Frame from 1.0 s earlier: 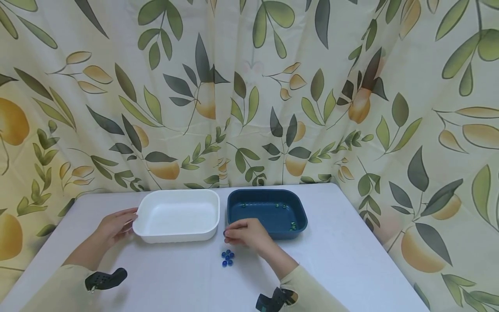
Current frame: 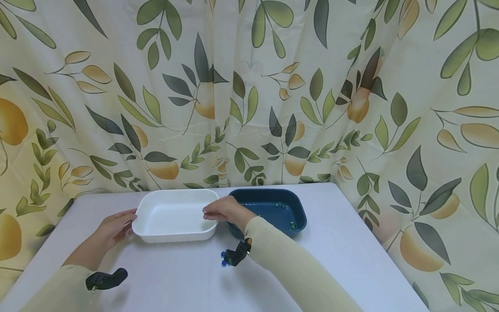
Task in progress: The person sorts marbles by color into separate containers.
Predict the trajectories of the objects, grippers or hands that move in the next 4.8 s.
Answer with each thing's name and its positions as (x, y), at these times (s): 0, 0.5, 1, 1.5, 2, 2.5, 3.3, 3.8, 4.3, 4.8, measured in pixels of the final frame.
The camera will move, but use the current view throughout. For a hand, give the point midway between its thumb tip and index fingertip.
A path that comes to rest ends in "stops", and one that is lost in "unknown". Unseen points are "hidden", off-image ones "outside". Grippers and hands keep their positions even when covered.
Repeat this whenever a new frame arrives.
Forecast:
blue glass marble: (204, 216) (199, 213) (177, 210) stops
right hand: (213, 210) (208, 208) (210, 208) (220, 214) (233, 226) (243, 243) (243, 250) stops

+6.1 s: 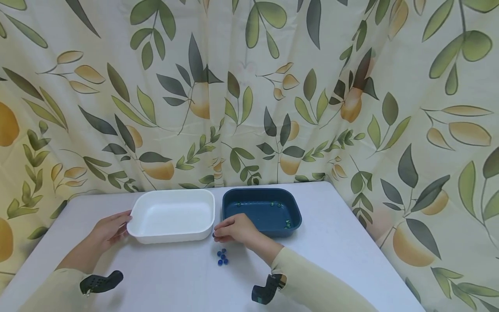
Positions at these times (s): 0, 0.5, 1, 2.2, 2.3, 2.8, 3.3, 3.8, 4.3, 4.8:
blue glass marble: (214, 235) (206, 224) (202, 222) (184, 205) stops
right hand: (223, 231) (216, 222) (212, 220) (223, 230) (226, 232) (236, 245) (238, 258) (236, 259) stops

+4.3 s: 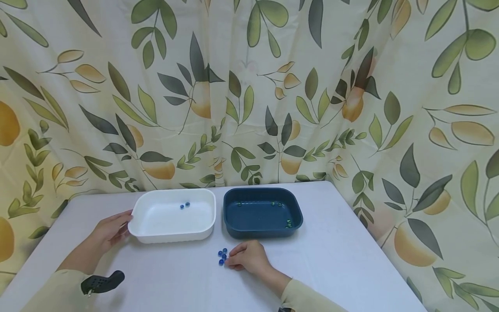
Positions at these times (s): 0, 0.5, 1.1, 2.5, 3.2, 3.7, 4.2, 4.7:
blue glass marble: (226, 262) (226, 261) (227, 261) (220, 240) (209, 214) (205, 209) (149, 215) (149, 215)
right hand: (237, 260) (236, 260) (237, 261) (229, 238) (218, 212) (216, 205) (216, 203) (216, 207)

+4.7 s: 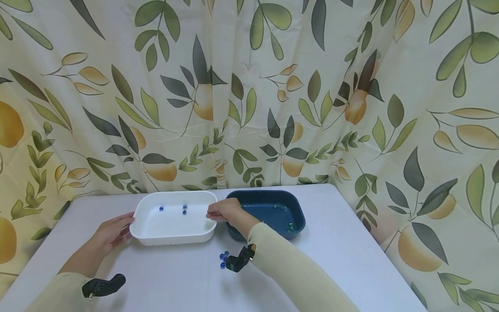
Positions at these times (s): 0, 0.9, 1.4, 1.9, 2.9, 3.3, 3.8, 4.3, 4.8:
blue glass marble: (226, 253) (226, 253) (226, 253) (226, 253) (226, 254) (226, 254) (229, 253) (227, 249) (220, 229)
right hand: (218, 209) (237, 237) (241, 249) (238, 250) (235, 251) (236, 251) (239, 249) (235, 246) (229, 225)

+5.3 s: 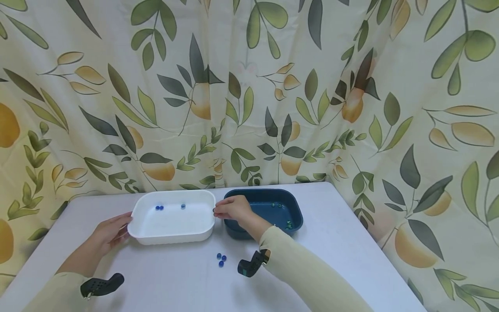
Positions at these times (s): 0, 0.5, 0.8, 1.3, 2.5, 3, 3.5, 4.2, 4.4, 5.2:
blue glass marble: (214, 211) (210, 206) (210, 206) (199, 216) stops
right hand: (224, 208) (221, 205) (221, 205) (220, 205) (235, 237) (236, 250) (232, 254) stops

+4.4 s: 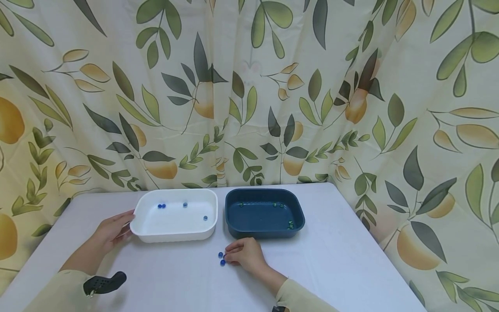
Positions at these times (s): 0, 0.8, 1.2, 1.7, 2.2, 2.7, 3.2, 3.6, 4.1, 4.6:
blue glass marble: (225, 257) (225, 255) (222, 248) (218, 227) (208, 213) (207, 207) (189, 207) stops
right hand: (234, 254) (233, 251) (231, 244) (226, 223) (218, 210) (219, 205) (219, 203) (219, 203) (219, 208) (224, 215)

